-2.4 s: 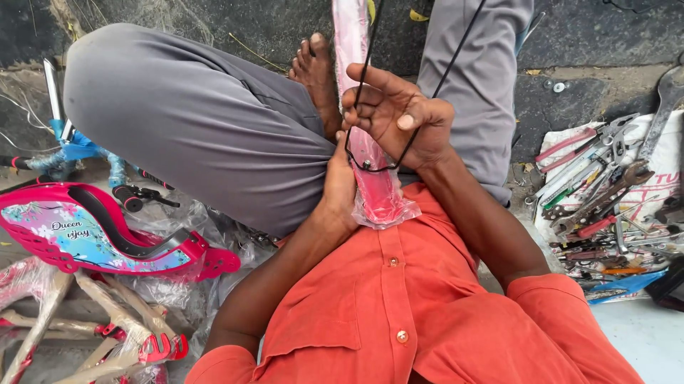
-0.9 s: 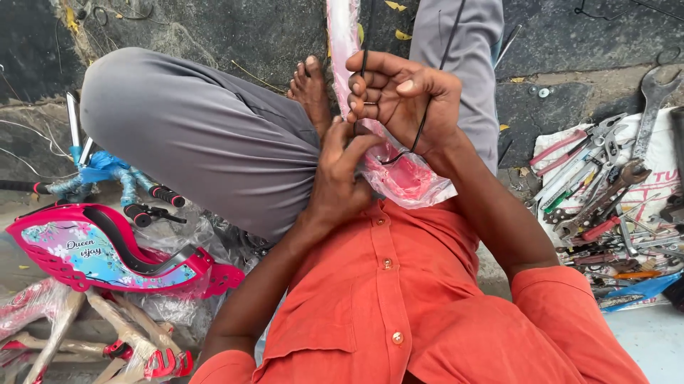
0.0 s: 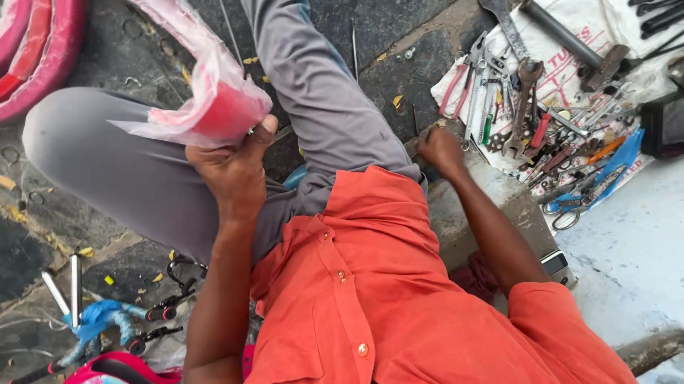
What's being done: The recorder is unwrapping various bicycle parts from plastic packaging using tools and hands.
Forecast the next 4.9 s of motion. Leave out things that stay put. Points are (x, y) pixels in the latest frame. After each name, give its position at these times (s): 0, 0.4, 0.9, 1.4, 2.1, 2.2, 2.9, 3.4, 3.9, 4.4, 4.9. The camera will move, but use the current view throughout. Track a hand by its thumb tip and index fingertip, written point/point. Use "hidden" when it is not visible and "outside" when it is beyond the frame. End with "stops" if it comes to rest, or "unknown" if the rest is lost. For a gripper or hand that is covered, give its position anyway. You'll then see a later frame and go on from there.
plastic-wrapped pink mudguard with black wire stay: (203, 59) (201, 58) (52, 51) (89, 72) (106, 64) (111, 66) (112, 68) (109, 72) (109, 76) (108, 68) (106, 74)
long screwdriver with pink handle: (355, 53) (371, 57) (342, 260) (53, 306) (147, 214) (131, 224) (163, 218) (124, 226) (123, 225) (183, 195) (179, 216)
left hand: (277, 122)/(254, 114) (264, 108)/(244, 105) (170, 85)/(149, 83) (173, 87)/(144, 82) (186, 92)/(162, 78) (189, 95)/(154, 66) (196, 93)/(159, 75) (188, 89)/(156, 80) (196, 92)/(150, 76) (192, 90)/(164, 81) (193, 95)/(163, 83)
right hand: (417, 142)/(431, 143) (385, 98)/(395, 98) (392, 194)/(391, 147) (346, 235)/(340, 208) (357, 224)/(358, 209) (361, 216)/(346, 210) (360, 208)/(355, 207) (361, 214)/(347, 221) (351, 219)/(357, 204) (369, 206)/(361, 215) (373, 212)/(361, 222)

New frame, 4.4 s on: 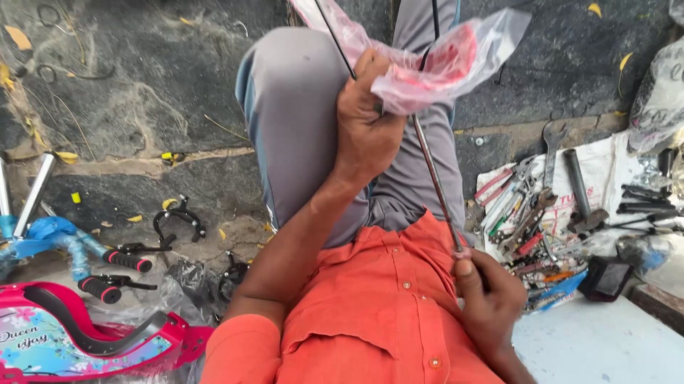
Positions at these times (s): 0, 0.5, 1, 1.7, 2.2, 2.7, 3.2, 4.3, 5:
plastic-wrapped pink mudguard with black wire stay: (358, 41) (351, 44) (347, 46) (336, 51) (341, 51) (332, 65) (326, 70) (417, 118) (397, 129)
long screwdriver with pink handle: (440, 197) (440, 212) (439, 220) (442, 210) (445, 215) (436, 220) (450, 211) hidden hidden
left hand: (409, 97)/(409, 81) (405, 101)/(407, 82) (401, 98)/(404, 86) (395, 104)/(402, 87) (402, 105)/(400, 89) (391, 116)/(396, 99) (385, 125)/(385, 106) (422, 216)/(385, 142) (409, 211)/(355, 163)
right hand: (472, 259)/(447, 262) (475, 266)/(453, 270) (457, 270)/(445, 265) (480, 274)/(463, 261) (465, 279)/(486, 264) (466, 293)/(459, 277) (489, 258)/(472, 250) (409, 57)/(415, 54) (414, 73)/(407, 69)

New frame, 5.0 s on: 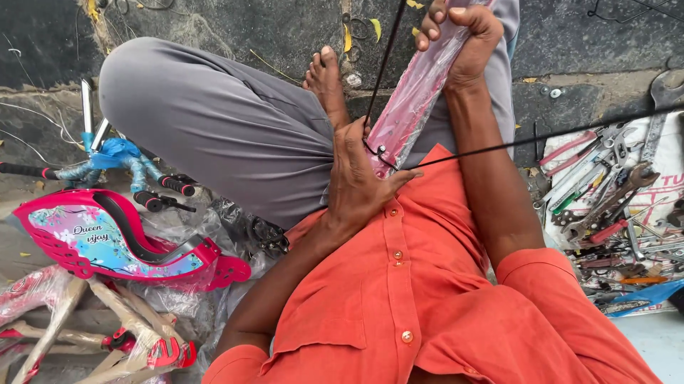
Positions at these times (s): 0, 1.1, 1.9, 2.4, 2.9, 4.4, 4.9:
plastic-wrapped pink mudguard with black wire stay: (422, 80) (435, 72) (414, 90) (423, 92) (427, 93) (465, 45) (489, 28)
long screwdriver with pink handle: hidden hidden hidden hidden hidden (588, 194) (548, 208)
left hand: (421, 175)/(363, 115) (458, 178)/(370, 72) (364, 140)/(352, 69) (385, 163)/(381, 108) (428, 198)/(375, 135) (439, 121)/(431, 106) (488, 70)/(475, 51)
right hand: (458, 11)/(450, 6) (445, 19)/(430, 18) (437, 11)/(427, 13) (442, 18)/(427, 1) (450, 21)/(437, 20) (453, 63)/(429, 55) (491, 173)/(506, 158)

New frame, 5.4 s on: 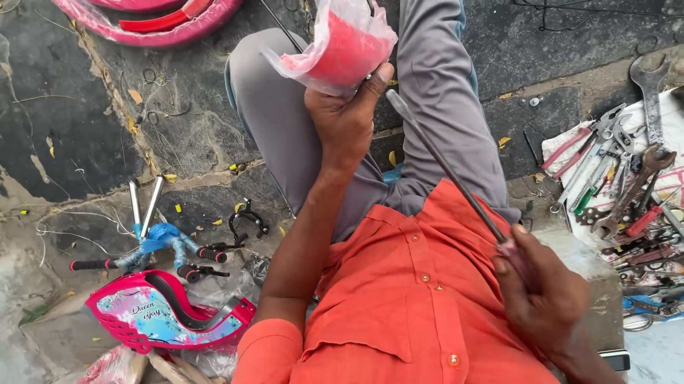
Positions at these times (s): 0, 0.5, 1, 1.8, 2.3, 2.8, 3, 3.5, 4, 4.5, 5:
plastic-wrapped pink mudguard with black wire stay: (342, 43) (368, 43) (394, 48) (381, 38) (387, 36) (357, 42) (360, 48) (360, 76) (359, 81) (340, 70) (354, 63)
long screwdriver with pink handle: (470, 197) (448, 182) (453, 181) (435, 164) (458, 183) (435, 170) (433, 180) (427, 178) (430, 169) (418, 177) (420, 190)
left hand: (388, 72)/(377, 59) (396, 61)/(382, 63) (392, 70)/(382, 73) (399, 63)/(381, 59) (388, 53)/(371, 48) (378, 65)/(371, 64) (377, 70)/(371, 65) (369, 80)/(370, 70) (372, 71)/(374, 71) (367, 68)/(366, 75) (375, 74)/(364, 70)
right hand: (500, 261)/(520, 228) (482, 247)/(481, 225) (501, 262)/(514, 237) (480, 242)/(491, 218) (498, 270)/(512, 245) (478, 253)/(488, 231) (475, 253)/(491, 228) (473, 252)/(495, 232) (500, 254)/(484, 250) (465, 256)/(481, 235) (484, 257)/(464, 246)

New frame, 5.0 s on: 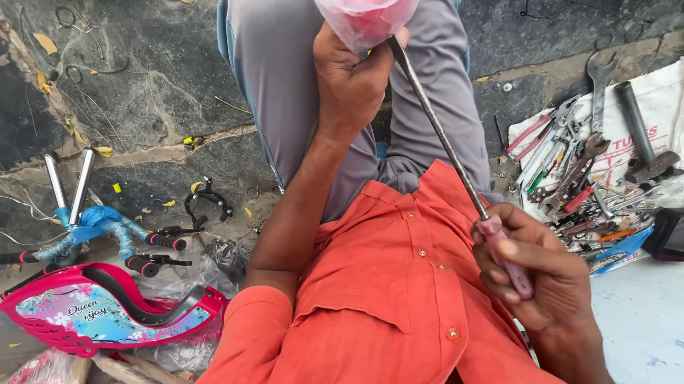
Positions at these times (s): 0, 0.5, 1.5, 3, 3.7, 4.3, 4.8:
plastic-wrapped pink mudguard with black wire stay: (366, 18) (358, 27) outside outside stops
long screwdriver with pink handle: (457, 169) (460, 166) (495, 99) hidden hidden hidden hidden
left hand: (403, 32)/(392, 25) (388, 29)/(394, 31) (13, 71)/outside outside outside unknown
right hand: (510, 238)/(486, 227) (490, 244)/(496, 220) (510, 147)/(505, 147) (478, 128)/(485, 120) outside (454, 110)/(511, 72) (398, 150)/(427, 122)

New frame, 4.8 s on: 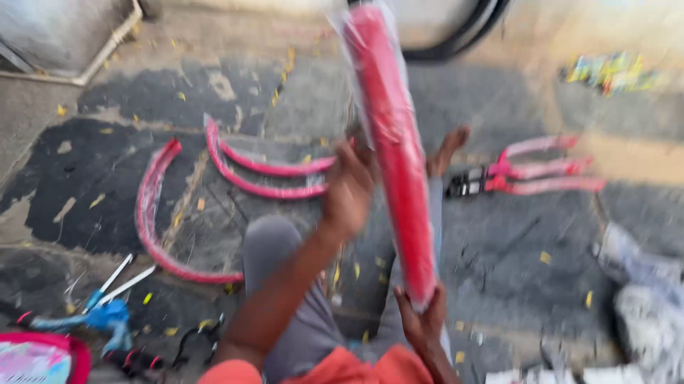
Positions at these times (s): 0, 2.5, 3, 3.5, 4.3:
plastic-wrapped red mudguard: (398, 160) hidden hidden (437, 211) (421, 206)
right hand: (396, 288)/(418, 277) outside outside outside (464, 284)/(454, 277)

